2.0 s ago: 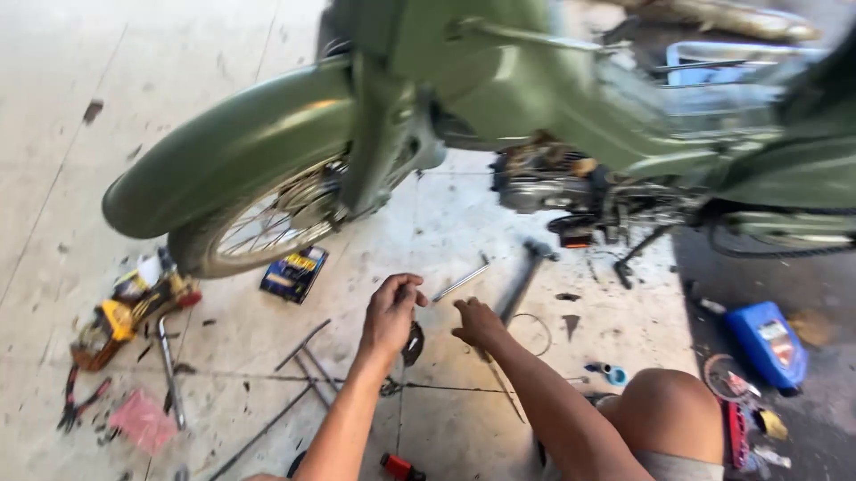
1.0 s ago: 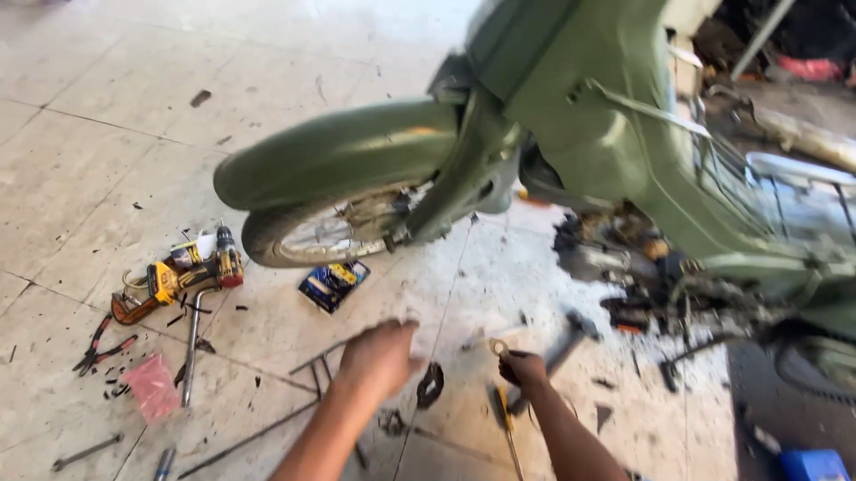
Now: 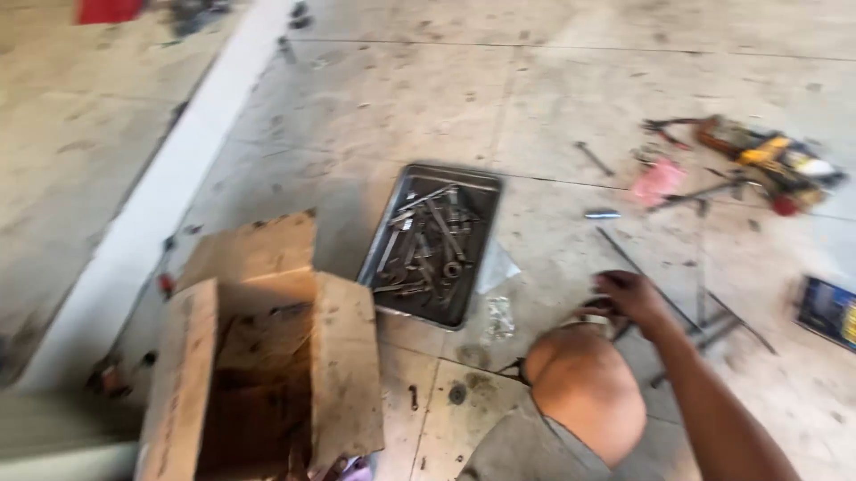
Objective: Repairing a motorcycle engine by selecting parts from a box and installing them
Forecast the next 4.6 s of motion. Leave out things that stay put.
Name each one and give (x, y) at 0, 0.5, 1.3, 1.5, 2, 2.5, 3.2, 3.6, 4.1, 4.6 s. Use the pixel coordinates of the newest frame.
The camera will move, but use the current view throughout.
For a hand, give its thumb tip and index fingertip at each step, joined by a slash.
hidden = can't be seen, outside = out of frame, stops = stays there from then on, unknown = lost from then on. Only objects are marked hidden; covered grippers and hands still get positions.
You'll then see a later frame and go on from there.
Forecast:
open cardboard box: (261, 363) (393, 327) (664, 252) (652, 265) (665, 241) (666, 247) (667, 239) stops
right hand: (606, 282)/(608, 277) (603, 343)/(609, 336) outside outside (684, 334)/(690, 320) (691, 335)/(686, 345) (691, 306)/(704, 293) (697, 301)/(691, 304) (697, 287)/(721, 297) (677, 281)/(696, 304)

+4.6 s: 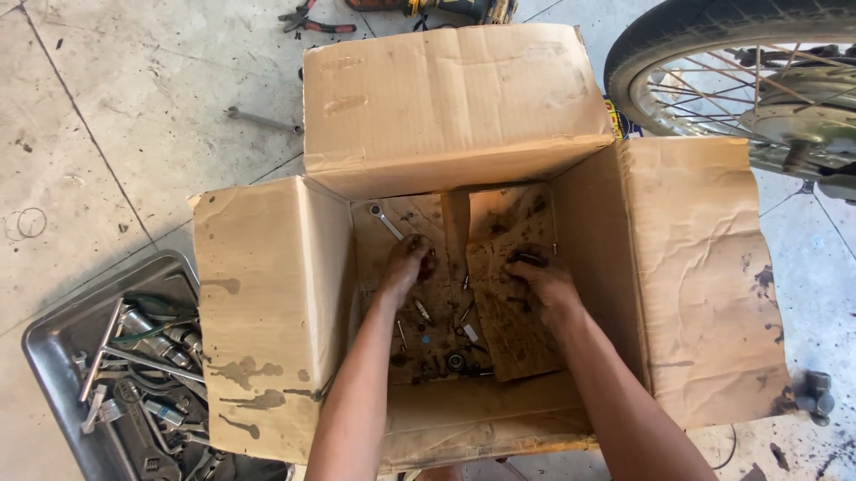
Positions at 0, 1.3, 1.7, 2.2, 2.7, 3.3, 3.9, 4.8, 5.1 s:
handful of silver bolts: hidden hidden hidden hidden hidden (544, 264) (692, 354) (695, 361) (701, 363)
left hand: (430, 239)/(432, 241) (381, 234)/(383, 226) (384, 240)/(399, 225) (421, 281)/(417, 277) (471, 301)/(473, 277) (525, 320)/(518, 320) (549, 290)/(552, 261) (541, 286)/(541, 285) (547, 287)/(549, 271)
right hand: (498, 264)/(524, 256) (515, 280)/(517, 276) (487, 290)/(484, 284) (542, 268)/(545, 270) (546, 278)/(547, 284) (545, 268)/(550, 273) (684, 340)/(662, 359) (673, 339)/(656, 352) (673, 341)/(657, 354)

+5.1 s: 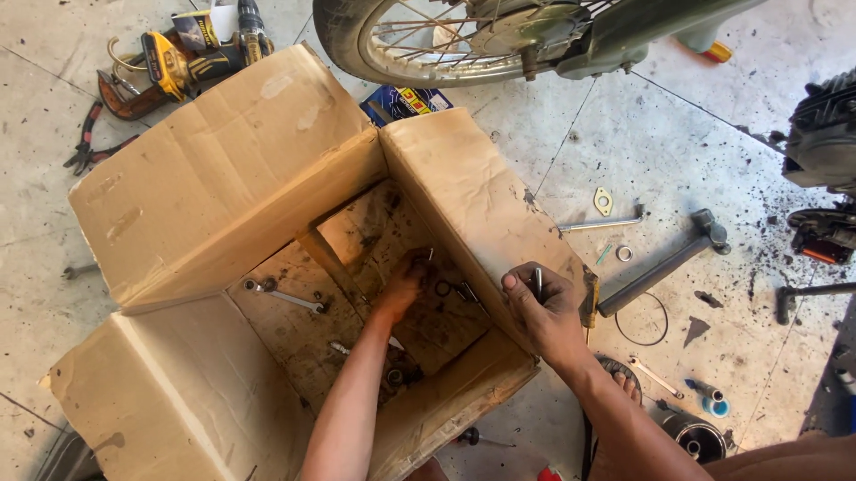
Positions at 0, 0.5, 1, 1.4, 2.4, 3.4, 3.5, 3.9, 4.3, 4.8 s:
handful of silver bolts: (538, 281) (529, 284) (567, 265) (576, 259) (615, 210) stops
left hand: (430, 273)/(431, 256) (441, 312)/(440, 300) (441, 312)/(435, 316) (596, 277)/(592, 272) (444, 248)/(440, 238) (437, 305)/(442, 304) (437, 308)/(441, 306) (354, 291)/(368, 306) (423, 324)/(424, 317) (431, 336)/(418, 312)
right hand: (505, 277)/(503, 293) (497, 280)/(498, 295) (540, 253)/(528, 275) (579, 244)/(549, 264) (599, 199)/(602, 210) (470, 313)/(468, 315) (486, 309)/(476, 302) (482, 303)/(488, 305) (485, 307)/(494, 306) (455, 316)/(466, 310)

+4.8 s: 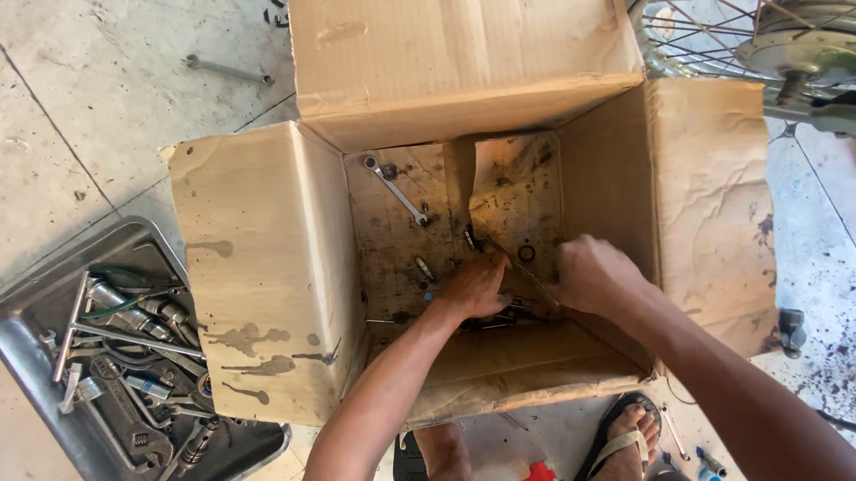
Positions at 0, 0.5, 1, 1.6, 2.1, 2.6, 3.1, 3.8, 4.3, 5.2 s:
bunch of long dark bolts: (515, 313) hidden hidden (714, 344) (780, 436) (696, 326) hidden hidden hidden hidden
left hand: (511, 293)/(506, 266) (509, 317)/(522, 303) (511, 298)/(513, 287) (718, 365)/(726, 347) (797, 472)/(846, 453) (595, 262)/(597, 258) (501, 296)/(516, 269) (503, 317)/(500, 318) (467, 294)/(465, 291) (467, 311)/(464, 319)
right hand: (553, 289)/(567, 289) (532, 275)/(523, 261) (532, 264)/(526, 250) (646, 315)/(623, 299) (744, 395)/(705, 382) (729, 328)/(715, 321) (532, 338)/(515, 329) (525, 281)/(514, 273) (521, 303)/(504, 283) (506, 307)/(501, 305)

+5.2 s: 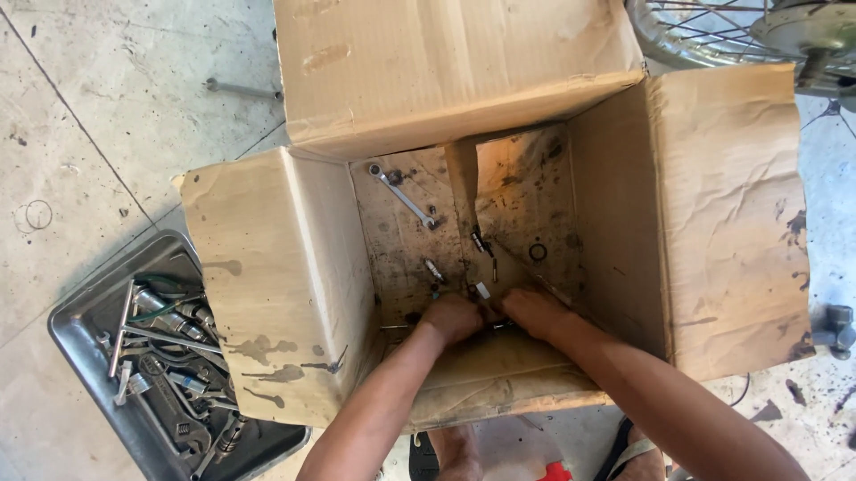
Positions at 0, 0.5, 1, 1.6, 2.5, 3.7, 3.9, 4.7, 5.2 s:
short metal bolt: (498, 323) (493, 329) (558, 278) (778, 357) hidden hidden hidden hidden hidden
left hand: (465, 311)/(463, 319) (470, 301)/(465, 307) (549, 264)/(538, 262) (518, 237)/(505, 230) (481, 243)/(475, 217) (440, 237)/(446, 223) (442, 247)/(442, 245) (477, 243)/(479, 240) (483, 251)/(486, 241)
right hand: (507, 307)/(503, 304) (514, 340)/(525, 332) (554, 311)/(549, 317) (801, 336)/(791, 336) (500, 286)/(496, 270) (522, 267)/(520, 277) (511, 273)/(511, 281) (502, 264)/(501, 234) (511, 268)/(518, 280)

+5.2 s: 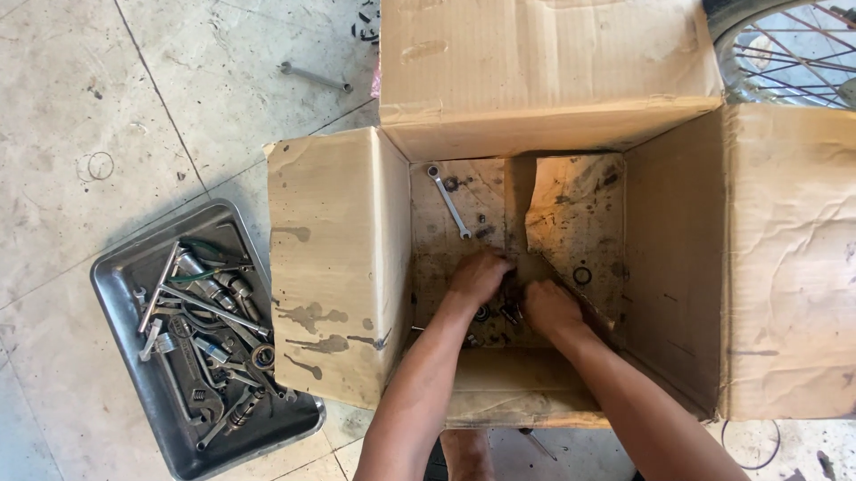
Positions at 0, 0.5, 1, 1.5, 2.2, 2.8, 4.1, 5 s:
spark plug: hidden (464, 243) hidden hidden (448, 250) hidden (499, 261) (594, 271)
left hand: (511, 270)/(515, 262) (471, 222)/(474, 225) (494, 262)/(490, 264) (461, 297)/(459, 290) (460, 231)/(457, 231) (462, 307)/(461, 299) (517, 246)/(529, 243) (491, 288)/(494, 288)
right hand: (531, 292)/(536, 305) (513, 266)/(508, 266) (504, 309)/(510, 308) (480, 287)/(489, 282) (475, 342)/(481, 339) (487, 337)/(487, 338) (524, 239)/(525, 255) (585, 232)/(568, 244)

